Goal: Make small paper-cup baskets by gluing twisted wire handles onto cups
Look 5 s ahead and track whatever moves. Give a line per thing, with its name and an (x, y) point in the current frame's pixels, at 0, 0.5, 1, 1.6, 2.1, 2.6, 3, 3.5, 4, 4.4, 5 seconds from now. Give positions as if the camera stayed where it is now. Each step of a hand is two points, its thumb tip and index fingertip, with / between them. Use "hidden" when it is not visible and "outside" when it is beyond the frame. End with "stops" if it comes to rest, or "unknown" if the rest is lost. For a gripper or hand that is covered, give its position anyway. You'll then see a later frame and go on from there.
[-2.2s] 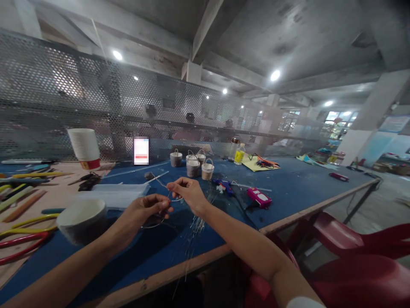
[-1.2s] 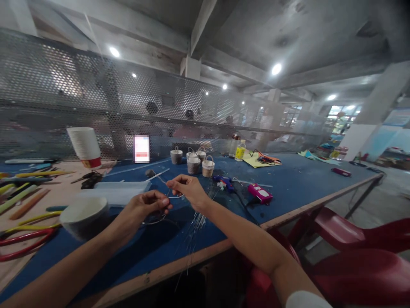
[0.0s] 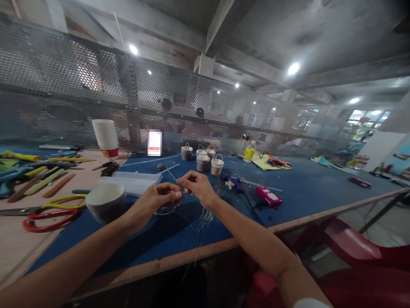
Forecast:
thin twisted silver wire: (180, 189) (177, 187) (178, 189) (177, 189) (183, 191) (183, 192) (182, 192) (180, 191) (178, 191) (173, 191) (165, 204)
left hand: (183, 193)/(181, 195) (178, 187)/(178, 189) (179, 190)/(180, 192) (178, 187)/(181, 190) (178, 195)/(184, 191) (179, 198)/(182, 192) (181, 194)/(179, 192) (180, 192)/(177, 193) (181, 195)/(178, 196) (182, 193)/(180, 193) (169, 207)/(170, 212)
right hand: (179, 181)/(182, 184) (180, 178)/(176, 180) (180, 180)/(177, 180) (179, 181)/(179, 182) (185, 173)/(186, 175) (185, 174)/(186, 176) (181, 178)/(183, 178) (180, 179)/(181, 180) (177, 181)/(181, 183) (174, 185)/(180, 186) (163, 199)/(168, 199)

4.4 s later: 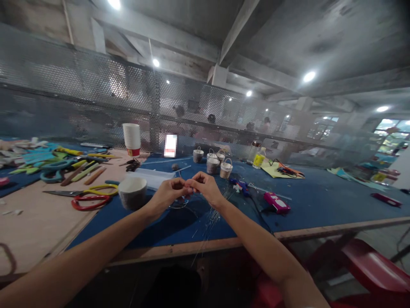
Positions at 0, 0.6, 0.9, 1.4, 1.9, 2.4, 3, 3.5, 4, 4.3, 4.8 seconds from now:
thin twisted silver wire: (187, 187) (181, 196) (180, 206) stops
left hand: (194, 190)/(192, 189) (184, 199)/(184, 204) (183, 210)/(181, 214) (182, 209)/(181, 210) (181, 209)/(182, 212) (181, 211)/(182, 215) (181, 213)/(179, 214) stops
right hand: (188, 182)/(193, 183) (180, 191)/(183, 193) (178, 202)/(181, 204) (178, 198)/(181, 200) (179, 198)/(182, 202) (179, 200)/(181, 201) (181, 199)/(184, 202) (179, 200)/(184, 203) (180, 199)/(183, 201) (179, 199)/(184, 202) (179, 199)/(181, 200)

